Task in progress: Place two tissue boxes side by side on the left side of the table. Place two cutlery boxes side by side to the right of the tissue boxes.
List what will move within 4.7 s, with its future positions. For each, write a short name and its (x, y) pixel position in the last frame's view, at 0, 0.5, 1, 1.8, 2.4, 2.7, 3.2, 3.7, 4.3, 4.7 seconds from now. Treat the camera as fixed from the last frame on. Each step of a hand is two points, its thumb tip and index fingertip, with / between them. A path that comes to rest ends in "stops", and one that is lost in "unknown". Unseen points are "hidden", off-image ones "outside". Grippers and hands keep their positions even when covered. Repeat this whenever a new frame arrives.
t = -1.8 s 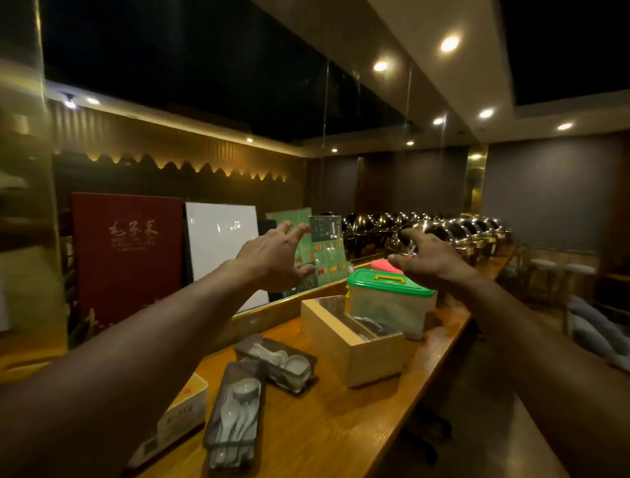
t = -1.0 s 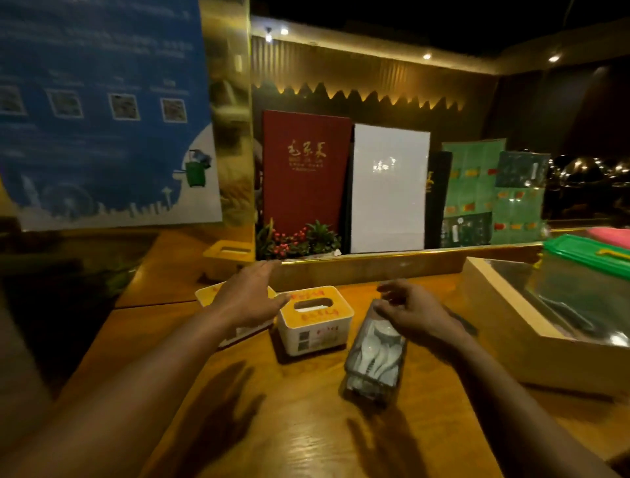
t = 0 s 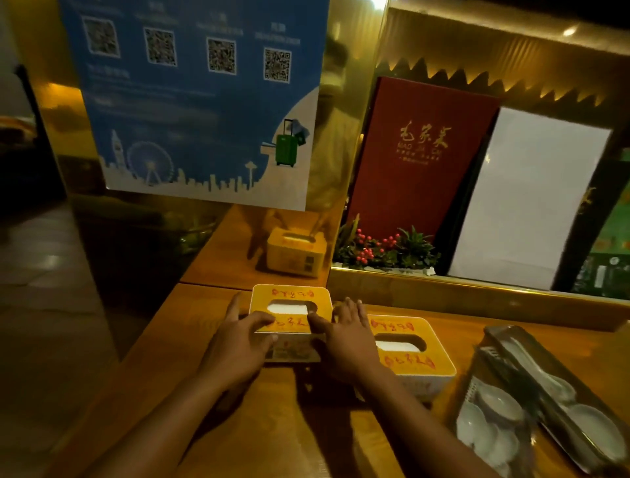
white tissue box with yellow lid: (406, 355) (406, 355) (385, 356) (386, 357) (381, 357) stops
gray clear cutlery box with spoons: (492, 419) (492, 419) (492, 419) (492, 419) (478, 426) (468, 406) (465, 397) (470, 402) (478, 405) (470, 403)
gray clear cutlery box with spoons: (559, 396) (559, 396) (559, 396) (559, 396) (559, 396) (559, 396) (559, 396) (556, 390) (545, 407) (528, 398)
left hand: (274, 337)/(276, 318) (272, 341)/(271, 323) (284, 342)/(277, 317) (380, 401)/(373, 347) (470, 441)/(464, 413) (489, 445)/(462, 396) (497, 442)/(483, 400) (497, 441)/(474, 403) (524, 477)/(492, 427) outside
right hand: (310, 337)/(309, 304) (313, 351)/(313, 323) (401, 335)/(406, 317) (423, 385)/(424, 356) (488, 445)/(511, 422) (507, 428)/(497, 394) (499, 415)/(493, 382) (584, 460)/(581, 408) outside/(592, 437) outside

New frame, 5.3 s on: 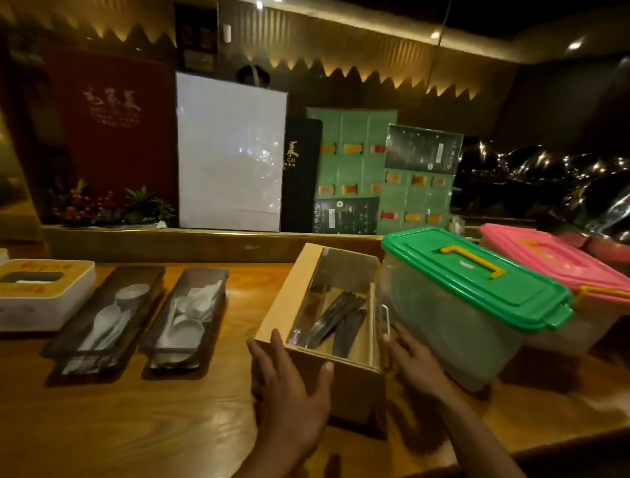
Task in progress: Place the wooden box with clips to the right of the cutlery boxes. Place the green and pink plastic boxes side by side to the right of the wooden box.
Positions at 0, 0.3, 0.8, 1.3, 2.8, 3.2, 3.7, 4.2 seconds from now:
wooden box with clear lid and tongs: (327, 325) (322, 325) (306, 301) (310, 283) (294, 264) stops
plastic box with green lid: (465, 301) (465, 301) (465, 301) (465, 301) (465, 301) (461, 302) (457, 296) (448, 283)
left hand: (326, 358)/(270, 323) (346, 344)/(273, 330) (297, 295)/(240, 279) (269, 271)/(242, 250) (331, 252)/(325, 238) (508, 289)/(451, 265) (443, 278)/(436, 259) (427, 261)/(411, 247)
right hand: (383, 337)/(388, 322) (379, 308)/(374, 308) (349, 283)/(343, 290) (336, 269)/(340, 276) (441, 261)/(437, 248) (569, 293)/(560, 290) (551, 317)/(541, 300) (519, 298)/(514, 282)

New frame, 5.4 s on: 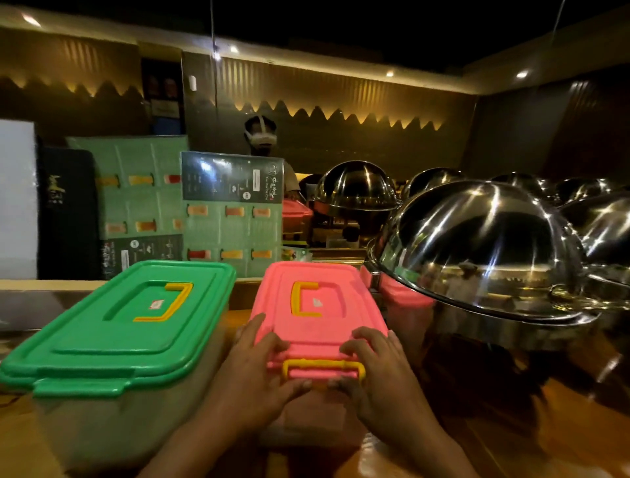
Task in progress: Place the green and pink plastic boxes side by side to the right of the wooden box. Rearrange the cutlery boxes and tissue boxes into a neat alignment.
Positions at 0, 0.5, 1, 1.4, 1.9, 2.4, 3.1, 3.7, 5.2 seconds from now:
wooden box with clear lid and tongs: (34, 307) (34, 307) (34, 307) (34, 307) (34, 307) (34, 307) (34, 307) (34, 307) (9, 335)
plastic box with green lid: (128, 350) (128, 350) (128, 350) (128, 350) (128, 350) (128, 350) (152, 343) (207, 316) (246, 315)
plastic box with pink lid: (318, 335) (325, 332) (319, 312) (317, 306) stops
left hand: (310, 388)/(290, 352) (328, 363)/(292, 302) (318, 334)/(290, 286) (320, 328)/(293, 282) (321, 326)/(288, 280) (209, 329)/(211, 296) (80, 381)/(97, 310) (166, 335)/(157, 289) outside
right hand: (333, 374)/(340, 351) (350, 362)/(358, 337) (339, 332)/(349, 317) (340, 323)/(348, 311) (338, 327)/(353, 308) (234, 346)/(244, 329) (97, 385)/(194, 338) (188, 334)/(246, 301) (28, 345)/(64, 317)

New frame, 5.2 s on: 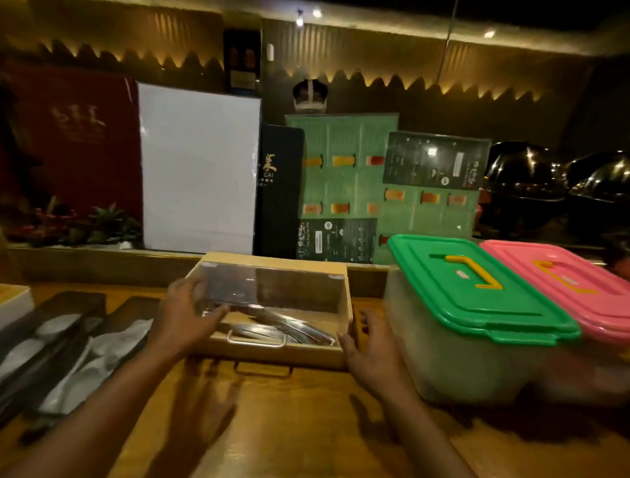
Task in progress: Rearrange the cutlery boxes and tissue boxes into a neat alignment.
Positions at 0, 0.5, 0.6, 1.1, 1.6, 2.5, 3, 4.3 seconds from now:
gray clear cutlery box with spoons: (98, 363) (98, 363) (98, 363) (98, 363) (98, 363) (98, 363) (96, 356) (196, 334)
wooden box with clear lid and tongs: (271, 310) (267, 311) (273, 315) (313, 331) (318, 332) (326, 331) (307, 329) (307, 329)
left hand: (231, 308)/(206, 280) (214, 316)/(189, 289) (219, 320)/(193, 294) (250, 345)/(231, 311) (257, 347)/(236, 312) (226, 357)/(212, 307) (87, 360)/(97, 328) (180, 355)/(197, 317)
right hand: (340, 331)/(355, 305) (337, 331)/(352, 305) (345, 336)/(362, 309) (395, 371)/(411, 341) (405, 344)/(416, 316) (381, 363)/(382, 349) (75, 414)/(117, 363) (190, 387)/(209, 347)

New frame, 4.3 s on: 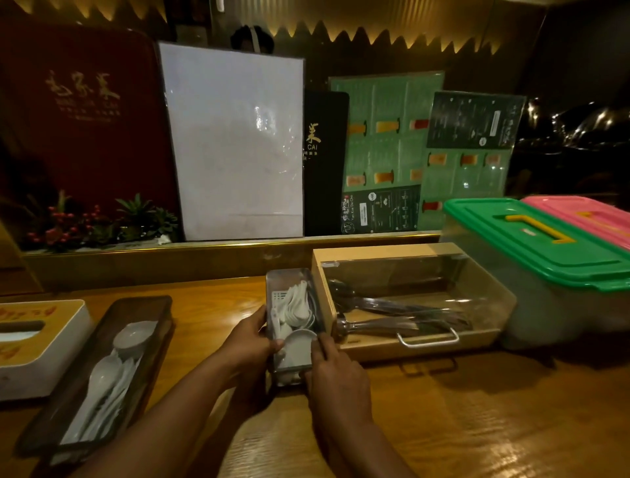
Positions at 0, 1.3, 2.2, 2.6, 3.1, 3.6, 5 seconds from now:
gray clear cutlery box with spoons: (103, 376) (103, 376) (103, 376) (103, 376) (103, 376) (103, 376) (218, 328)
gray clear cutlery box with spoons: (293, 323) (292, 308) stops
wooden box with clear lid and tongs: (408, 301) (400, 301) (394, 291) (398, 287) stops
left hand: (280, 346)/(282, 306) (336, 318)/(312, 269) (346, 302)/(328, 269) (337, 296)/(323, 264) (288, 327)/(279, 304) (286, 324)/(273, 296) (196, 337)/(194, 304)
right hand: (309, 377)/(314, 335) (444, 310)/(469, 291) (450, 300)/(476, 283) (439, 308)/(462, 287) (305, 360)/(309, 331) (306, 350)/(311, 324) (205, 372)/(233, 344)

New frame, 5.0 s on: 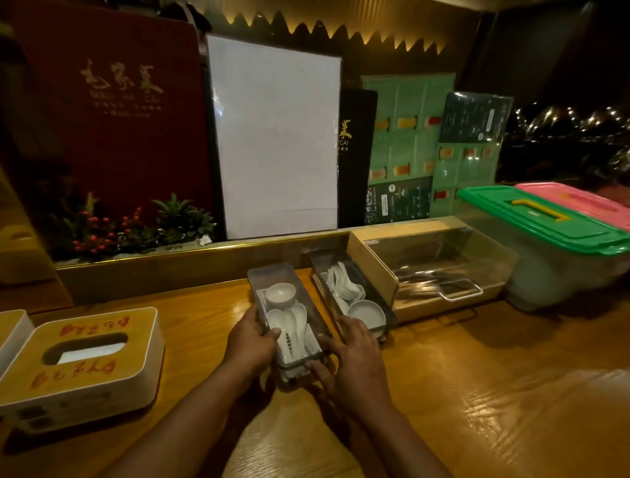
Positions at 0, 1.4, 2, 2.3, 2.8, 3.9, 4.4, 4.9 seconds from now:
white tissue box with yellow lid: (12, 335) (12, 335) (12, 335) (12, 335) (12, 335) (12, 335) (12, 335) outside
white tissue box with yellow lid: (84, 369) (84, 369) (84, 369) (116, 360) (202, 323) (235, 286) (241, 284) (241, 284)
gray clear cutlery box with spoons: (288, 321) (306, 308) stops
left hand: (278, 331)/(265, 300) (291, 312)/(289, 283) (190, 328)/(191, 295) (80, 368)/(70, 324) (154, 358)/(137, 312) (203, 309)/(190, 272) (139, 317)/(130, 279) outside
right hand: (307, 361)/(319, 333) (322, 347)/(332, 323) (179, 372)/(200, 335) (97, 391)/(134, 341) (208, 335)/(227, 305) (250, 296)/(266, 275) (171, 309)/(177, 284) outside

